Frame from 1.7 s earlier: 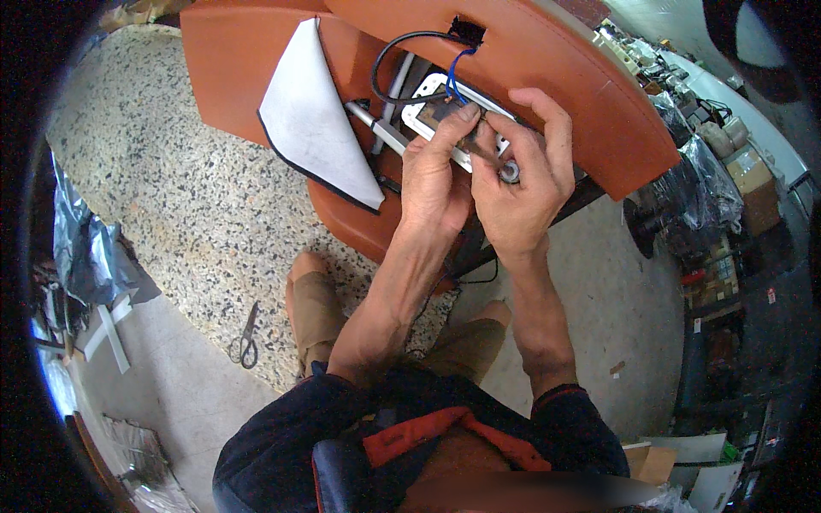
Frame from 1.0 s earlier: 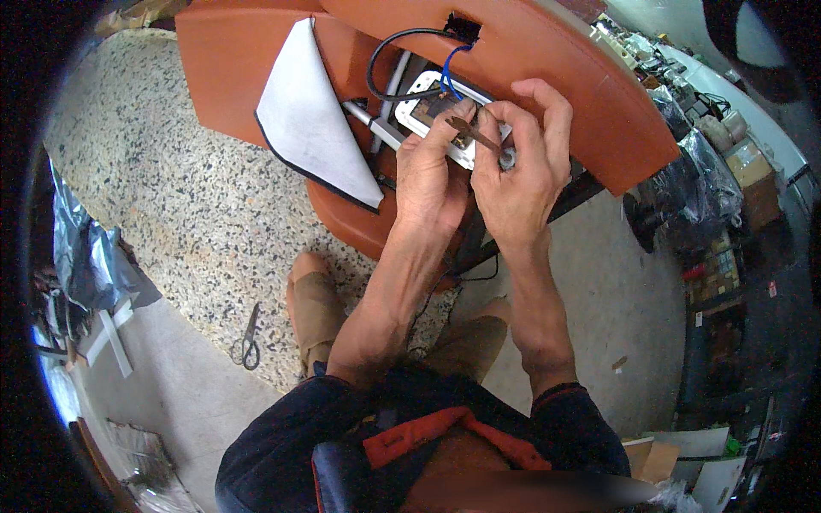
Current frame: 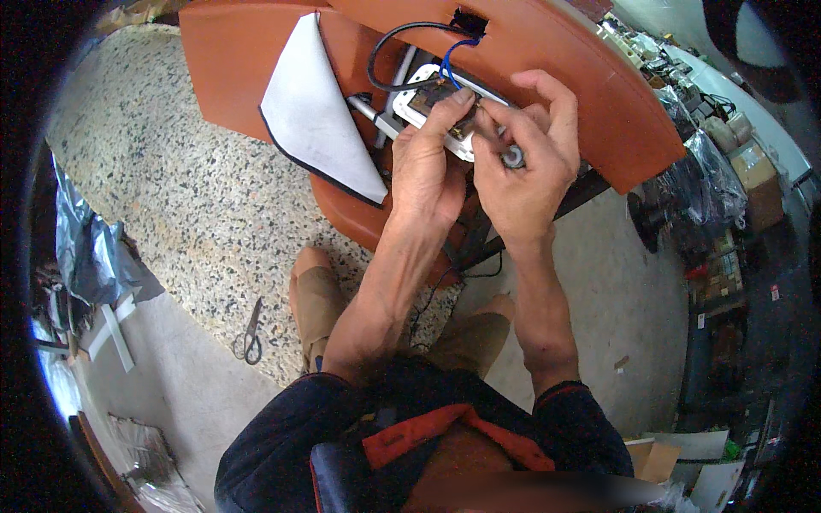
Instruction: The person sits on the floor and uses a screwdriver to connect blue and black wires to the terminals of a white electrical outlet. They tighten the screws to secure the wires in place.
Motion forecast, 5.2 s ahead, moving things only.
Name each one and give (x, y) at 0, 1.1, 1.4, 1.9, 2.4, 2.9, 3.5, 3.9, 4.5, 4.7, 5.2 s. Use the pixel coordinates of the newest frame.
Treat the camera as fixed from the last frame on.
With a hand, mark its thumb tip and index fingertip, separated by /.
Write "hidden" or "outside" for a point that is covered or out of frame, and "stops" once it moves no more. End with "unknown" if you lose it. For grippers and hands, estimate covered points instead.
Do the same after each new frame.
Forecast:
white electrical outlet: (444, 112) (455, 115) (460, 114) (448, 109) (429, 103) (434, 107) (432, 108) (430, 105) stops
yellow and black screwdriver: (504, 149) (544, 130) (571, 145) (570, 187) (549, 175) (544, 175) (536, 171) (534, 170) (534, 161) stops
blue wire: (446, 63) (451, 61) (451, 62) (436, 50) (425, 45) (434, 45) stops
left hand: (462, 98)/(462, 96) (466, 95)/(468, 93) (465, 92)/(469, 91) (445, 87)/(443, 84) (421, 79)/(427, 80) (432, 83)/(428, 81) (432, 83)/(431, 84) (431, 84)/(433, 83) (435, 84)/(429, 86) stops
right hand: (487, 115)/(492, 106) (490, 112)/(498, 105) (535, 102)/(532, 95) (556, 203)/(568, 152) (556, 198)/(571, 171) (547, 200)/(562, 178) (539, 191)/(555, 170) (548, 178)/(552, 165) (541, 172)/(551, 157) (537, 178)/(548, 159) (535, 177)/(551, 158)

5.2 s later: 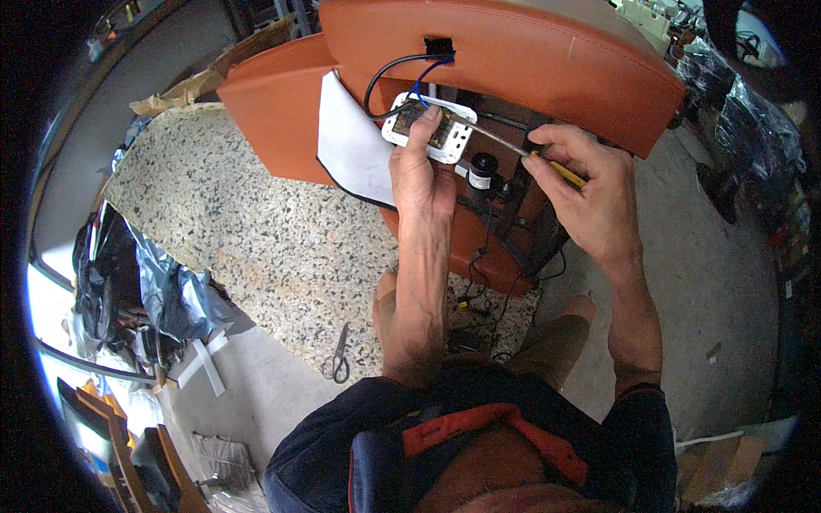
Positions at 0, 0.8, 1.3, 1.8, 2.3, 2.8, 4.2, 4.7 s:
right hand: (530, 165)/(540, 143) (533, 158)/(537, 148) (529, 160)/(544, 145) (534, 164)/(546, 148) (535, 165)/(548, 160) (534, 168)/(539, 151) (525, 171)/(541, 166) (531, 170)/(545, 160)

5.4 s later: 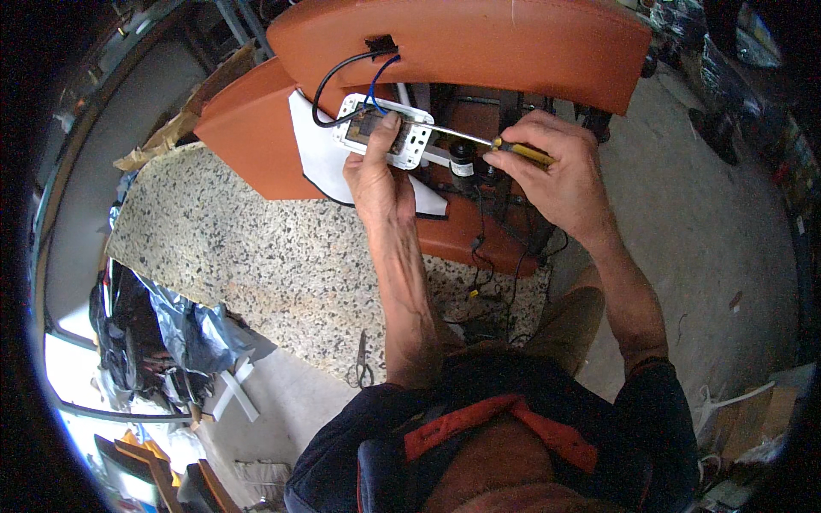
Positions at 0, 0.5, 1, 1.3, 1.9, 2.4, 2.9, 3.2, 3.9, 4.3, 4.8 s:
right hand: (497, 148)/(507, 146) (495, 156)/(501, 147) (489, 165)/(500, 158) (485, 164)/(496, 159) (484, 159)/(498, 170) (487, 165)/(496, 166) (485, 161)/(496, 168) (485, 154)/(492, 168) (484, 148)/(498, 152) (483, 151)/(493, 155) (481, 142)/(487, 169)

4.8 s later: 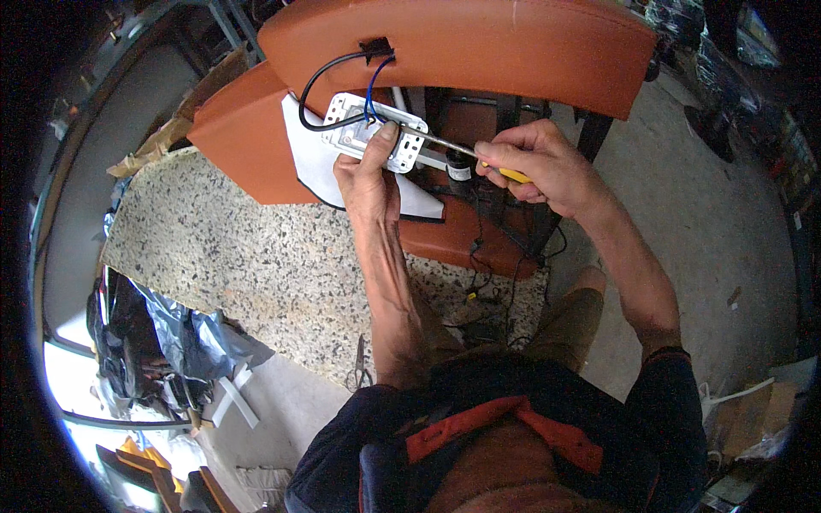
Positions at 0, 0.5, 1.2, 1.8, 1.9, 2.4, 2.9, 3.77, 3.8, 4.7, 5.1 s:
white electrical outlet: (375, 132) (384, 132) (378, 130) (377, 130) (379, 131) (380, 153) (393, 145) (392, 142) (394, 142) (401, 144) (404, 140)
yellow and black screwdriver: (478, 156) (485, 152) (478, 157) (480, 161) (480, 162) (543, 132) (448, 124) (450, 174) (450, 185) (467, 159) (447, 159)
blue wire: (369, 87) (368, 86) (368, 88) (370, 89) (373, 88) (380, 101) (403, 102) (398, 100) (399, 98) (399, 103) (399, 95)
left hand: (387, 129)/(382, 121) (387, 127)/(391, 121) (386, 126)/(391, 119) (391, 127)/(391, 119) (392, 129)/(395, 121) (352, 153)/(378, 121) (363, 148)/(396, 120) (364, 145)/(390, 112) (365, 145)/(391, 112) (383, 157)/(387, 120) (392, 155)/(391, 121)
right hand: (481, 150)/(487, 176) (486, 163)/(493, 149) (478, 163)/(488, 159) (483, 162)/(487, 173) (485, 164)/(487, 173) (531, 149)/(532, 138) (412, 138)/(411, 126) (433, 177)/(435, 168) (442, 194)/(442, 183) (440, 173)/(448, 161) (428, 162)/(432, 155)

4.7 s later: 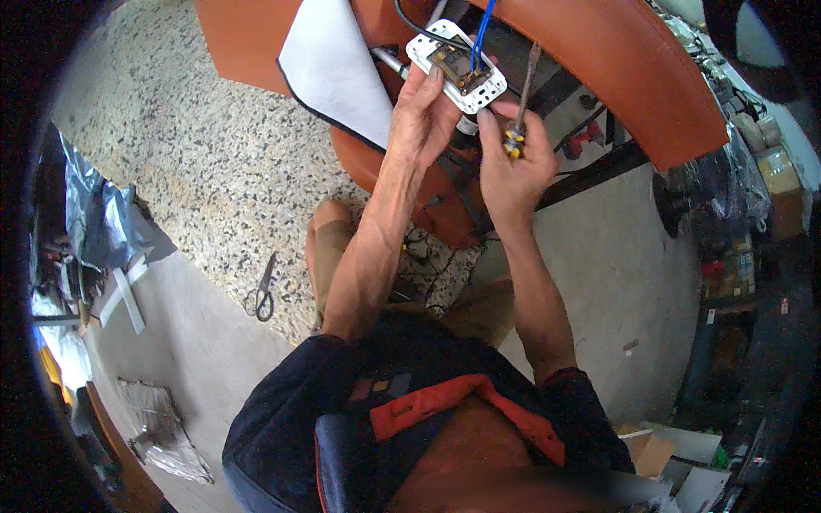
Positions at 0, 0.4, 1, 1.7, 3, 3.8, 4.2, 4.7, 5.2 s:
white electrical outlet: (457, 67) (463, 65) (468, 66) (469, 67) (449, 74) (434, 79) (420, 82) (411, 78) (399, 72)
yellow and black screwdriver: (520, 118) (496, 107) (501, 97) (505, 102) (504, 28) outside outside (392, 12) (416, 36)
blue wire: (484, 28) (489, 21) (494, 19) (497, 20) (483, 37) (477, 48) (467, 33) (445, 41) (425, 61)
black cable: (403, 15) (403, 15) (403, 15) (403, 15) (403, 15) (420, 11) outside (401, 24) outside
left hand: (437, 68)/(449, 36) (446, 71)/(456, 40) (447, 74)/(464, 41) (452, 75)/(463, 42) (430, 66)/(442, 46) (406, 66)/(433, 49) (396, 67)/(411, 42) (408, 62)/(418, 55) (408, 56)/(413, 50)
right hand: (484, 116)/(497, 110) (475, 99)/(482, 95) (479, 98)/(488, 92) (483, 102)/(492, 96) (496, 40)/(491, 20) outside outside outside (424, 48)/(421, 32)

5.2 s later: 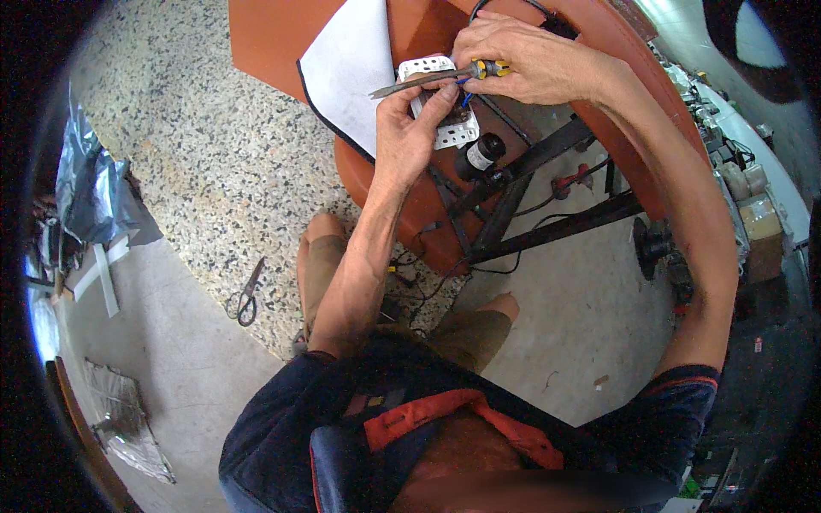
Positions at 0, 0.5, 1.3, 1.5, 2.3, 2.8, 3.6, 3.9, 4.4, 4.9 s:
white electrical outlet: (439, 103) (428, 97) (433, 90) (441, 95) (438, 72) (443, 71) (446, 79) (452, 83) stops
yellow and black screwdriver: (462, 72) (446, 76) (458, 29) (460, 23) (460, 46) (449, 54) (448, 56) (445, 66) (448, 67) (441, 57)
blue wire: (466, 97) (462, 90) (457, 79) (457, 72) (457, 78) (456, 80) (451, 79) (550, 47) stops
left hand: (451, 89)/(455, 84) (442, 82)/(446, 84) (444, 73)/(448, 72) (453, 91)/(442, 59) (455, 91)/(393, 33) (460, 89)/(422, 28) (461, 92)/(438, 43) (463, 92)/(441, 47) (469, 92)/(447, 46) (468, 90)/(448, 50)
right hand: (469, 85)/(466, 69) (465, 72)/(466, 64) (461, 65)/(466, 66) (462, 63)/(468, 66) (463, 72)/(460, 61) (459, 73)/(462, 60) (460, 70)/(458, 55) (464, 78)/(463, 66) (468, 82)/(475, 72) (457, 69)/(455, 60)

